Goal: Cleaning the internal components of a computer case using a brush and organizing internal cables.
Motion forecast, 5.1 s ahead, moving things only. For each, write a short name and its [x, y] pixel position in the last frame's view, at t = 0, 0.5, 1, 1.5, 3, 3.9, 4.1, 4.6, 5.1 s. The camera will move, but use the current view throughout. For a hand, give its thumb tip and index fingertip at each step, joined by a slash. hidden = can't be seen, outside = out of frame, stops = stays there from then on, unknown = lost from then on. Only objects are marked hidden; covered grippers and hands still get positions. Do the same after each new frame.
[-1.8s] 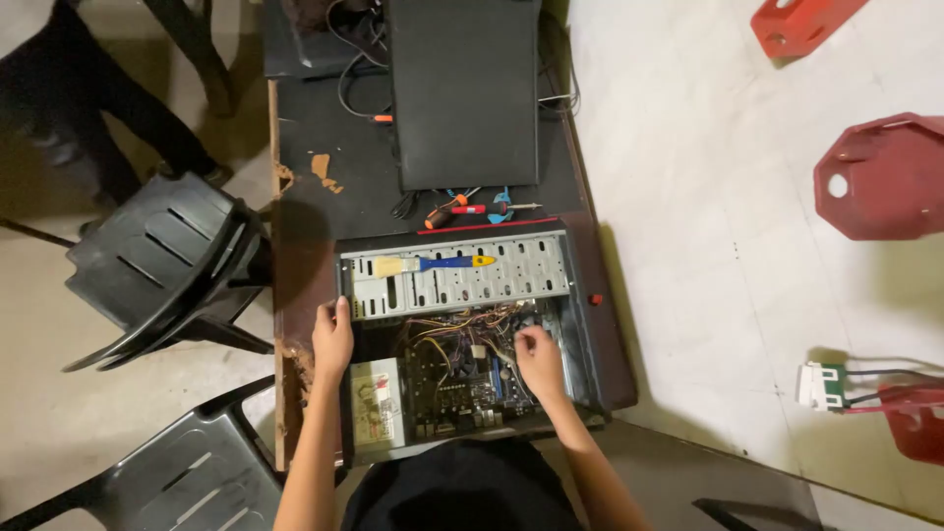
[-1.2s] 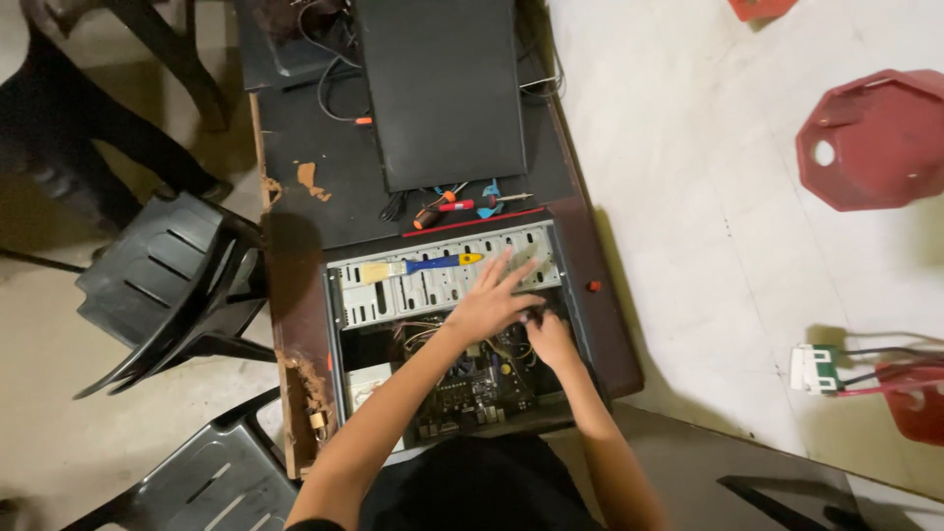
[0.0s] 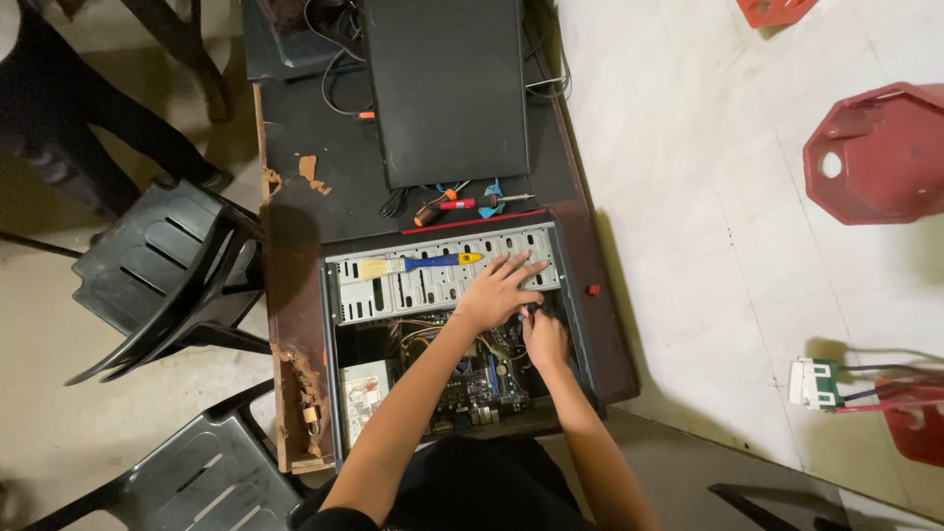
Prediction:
black data cable: [529, 311] [530, 314] [529, 346] [510, 344] hidden hidden hidden hidden hidden
left hand: [528, 312]/[539, 296] [527, 314]/[537, 297] [523, 319]/[543, 310] [483, 360]/[489, 342] [466, 350]/[472, 337] [488, 323]/[484, 323] [477, 316]/[480, 320] [501, 307]/[494, 310] [508, 309]/[503, 313]
right hand: [524, 320]/[530, 324] [527, 321]/[532, 326] [518, 352]/[520, 369] [502, 352]/[512, 361] [507, 319]/[502, 323] [506, 314]/[500, 329] [500, 319]/[502, 335] [502, 320]/[504, 330] [511, 322]/[506, 338]

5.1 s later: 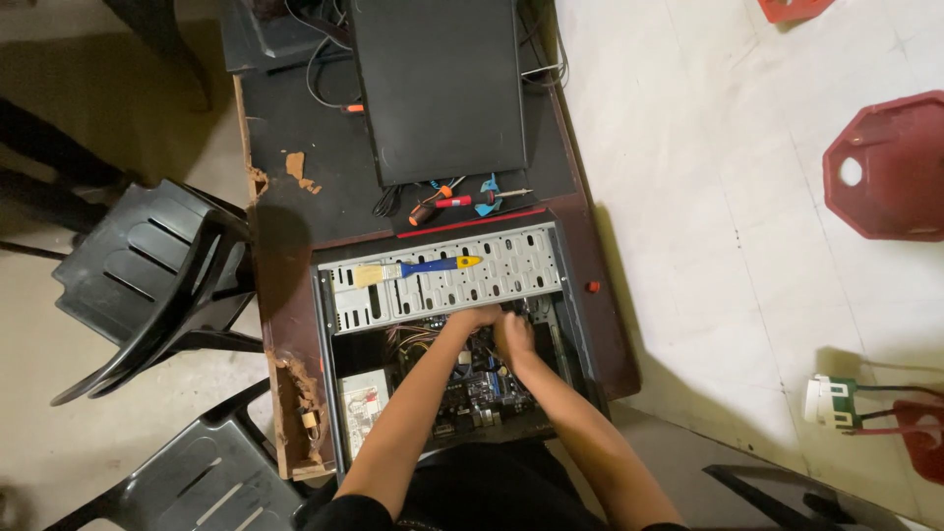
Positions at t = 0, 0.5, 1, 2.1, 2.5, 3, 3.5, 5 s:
left hand: [508, 307]/[503, 311] [507, 287]/[501, 293] [522, 284]/[516, 290] [505, 314]/[501, 312] [510, 323]/[509, 320] [511, 325]/[511, 320] [492, 327]/[491, 320] [499, 459]/[517, 388]
right hand: [510, 317]/[505, 333] [505, 323]/[502, 335] [500, 327]/[499, 339] [510, 321]/[504, 337] [510, 326]/[507, 336] [498, 324]/[509, 320] [504, 330]/[504, 311] [516, 402]/[519, 417]

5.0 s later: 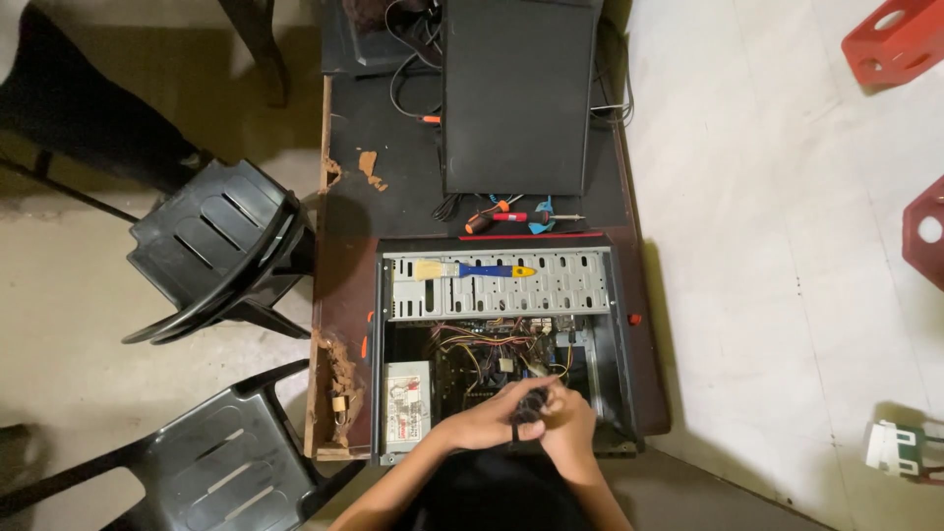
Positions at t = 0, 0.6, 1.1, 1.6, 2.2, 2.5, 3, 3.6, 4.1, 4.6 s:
paintbrush with blue and yellow handle: [474, 270] [474, 270] [474, 270] [474, 270] [470, 270] [489, 276] [503, 356] [534, 357] [584, 342] [590, 321]
black data cable: [528, 409] [454, 335] [458, 351] [410, 368] [389, 370] [401, 363] [426, 345] [465, 332] [506, 311] [501, 317]
left hand: [540, 431]/[556, 377] [459, 327]/[468, 324] [435, 361]/[438, 348] [364, 348]/[388, 357] [373, 348]/[386, 364] [396, 341]/[404, 356] [425, 338]/[433, 356] [466, 328]/[474, 353] [500, 304]/[509, 327] [491, 312]/[501, 334]
right hand: [545, 399]/[547, 414] [516, 373]/[504, 388] [528, 356]/[520, 373] [483, 374]/[477, 396] [479, 289]/[485, 262] [502, 303]/[500, 295] [518, 380]/[515, 350] [558, 393]/[536, 374] [606, 365]/[591, 352] [616, 337]/[601, 325]

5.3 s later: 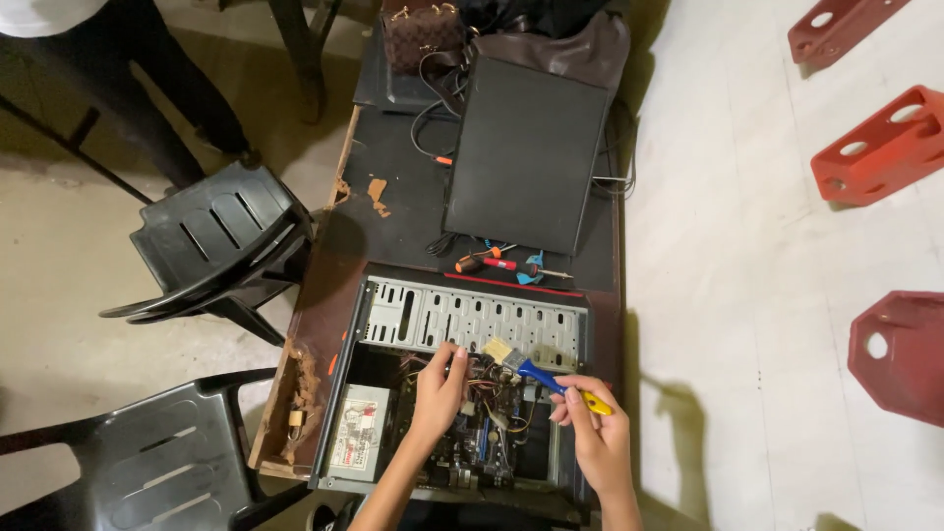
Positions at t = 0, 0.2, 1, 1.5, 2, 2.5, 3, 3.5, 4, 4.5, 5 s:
paintbrush with blue and yellow handle: [546, 379] [544, 376] [528, 368] [547, 372] [518, 385] [511, 381] [509, 372] [511, 373] [505, 395] [507, 410] [528, 413]
black data cable: [469, 355] [470, 354] [437, 350] [458, 347] [444, 356] [432, 350] [425, 355] [440, 362] [452, 363] [431, 373] [438, 356]
left hand: [462, 351]/[467, 374] [463, 351]/[467, 374] [428, 354]/[441, 357] [445, 348]/[462, 362] [442, 351]/[453, 370] [432, 342]/[433, 369] [432, 357]/[440, 356] [435, 377]/[440, 362] [443, 383]/[449, 369] [422, 400]/[429, 382] [427, 367]/[438, 358]
right hand: [570, 394]/[557, 384] [568, 391]/[553, 381] [576, 386]/[556, 372] [562, 392]/[560, 376] [557, 399]/[547, 387] [562, 401]/[547, 391] [550, 395]/[550, 383] [544, 392]/[537, 378] [533, 403]/[531, 386] [524, 419]/[534, 389] [539, 403]/[547, 388]

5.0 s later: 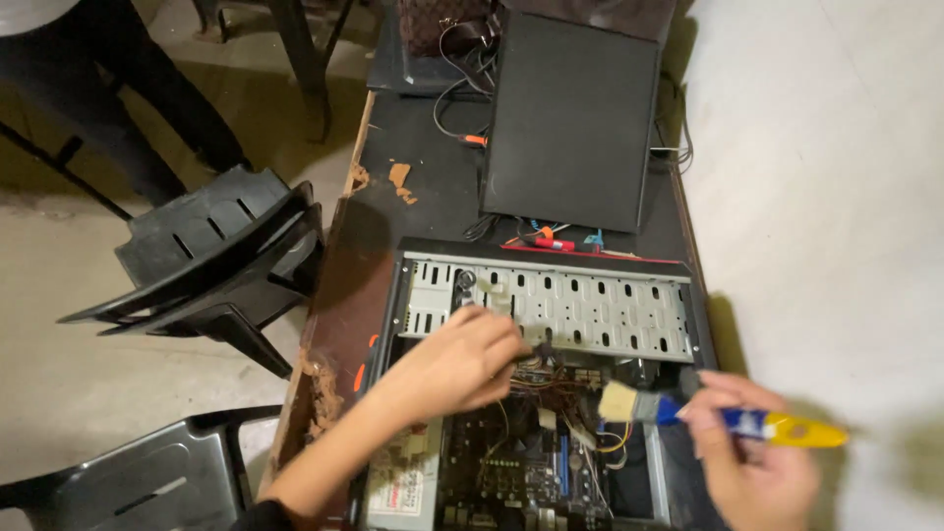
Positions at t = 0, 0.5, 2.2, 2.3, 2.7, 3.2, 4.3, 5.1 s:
paintbrush with blue and yellow handle: [711, 417] [730, 354] [671, 384] [670, 385] [640, 377] hidden [622, 249] [661, 308]
black data cable: [525, 351] [552, 333] [549, 345] [550, 344] [539, 339] [548, 337] [500, 265] [530, 314]
open computer case: [534, 391] [534, 391] [534, 391] [534, 391] [534, 391] [534, 391] [520, 369] [558, 402]
left hand: [511, 367]/[525, 355] [531, 342]/[544, 330] [524, 350]/[545, 336] [525, 349]/[546, 333] [524, 336]/[540, 333] [529, 335]/[540, 329] [499, 264]/[507, 243] [532, 317]/[520, 313]
right hand: [702, 406]/[709, 381] [769, 340]/[740, 346] unknown

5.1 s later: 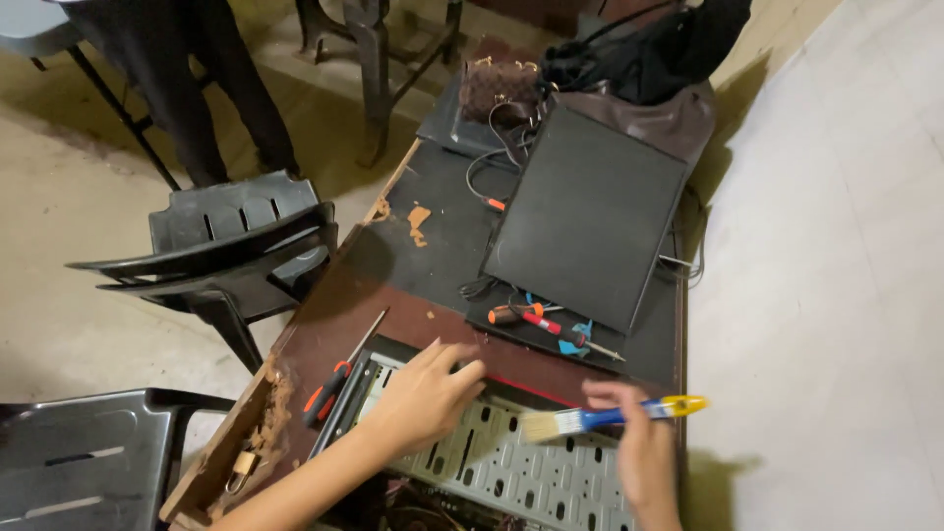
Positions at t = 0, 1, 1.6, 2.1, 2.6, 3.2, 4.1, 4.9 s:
paintbrush with blue and yellow handle: [611, 416] outside outside outside outside outside outside outside
black data cable: [479, 383] outside outside outside [510, 510] [516, 496] [493, 503] [498, 479]
open computer case: [487, 484] [475, 512] stops
left hand: [480, 388]/[470, 380] [485, 527]/outside outside outside/[493, 526] [501, 512]/[491, 505] [500, 496]/[495, 489] [493, 501]/[489, 493] [489, 485]/[485, 477]
right hand: [632, 397]/[588, 398] outside outside outside outside outside outside outside

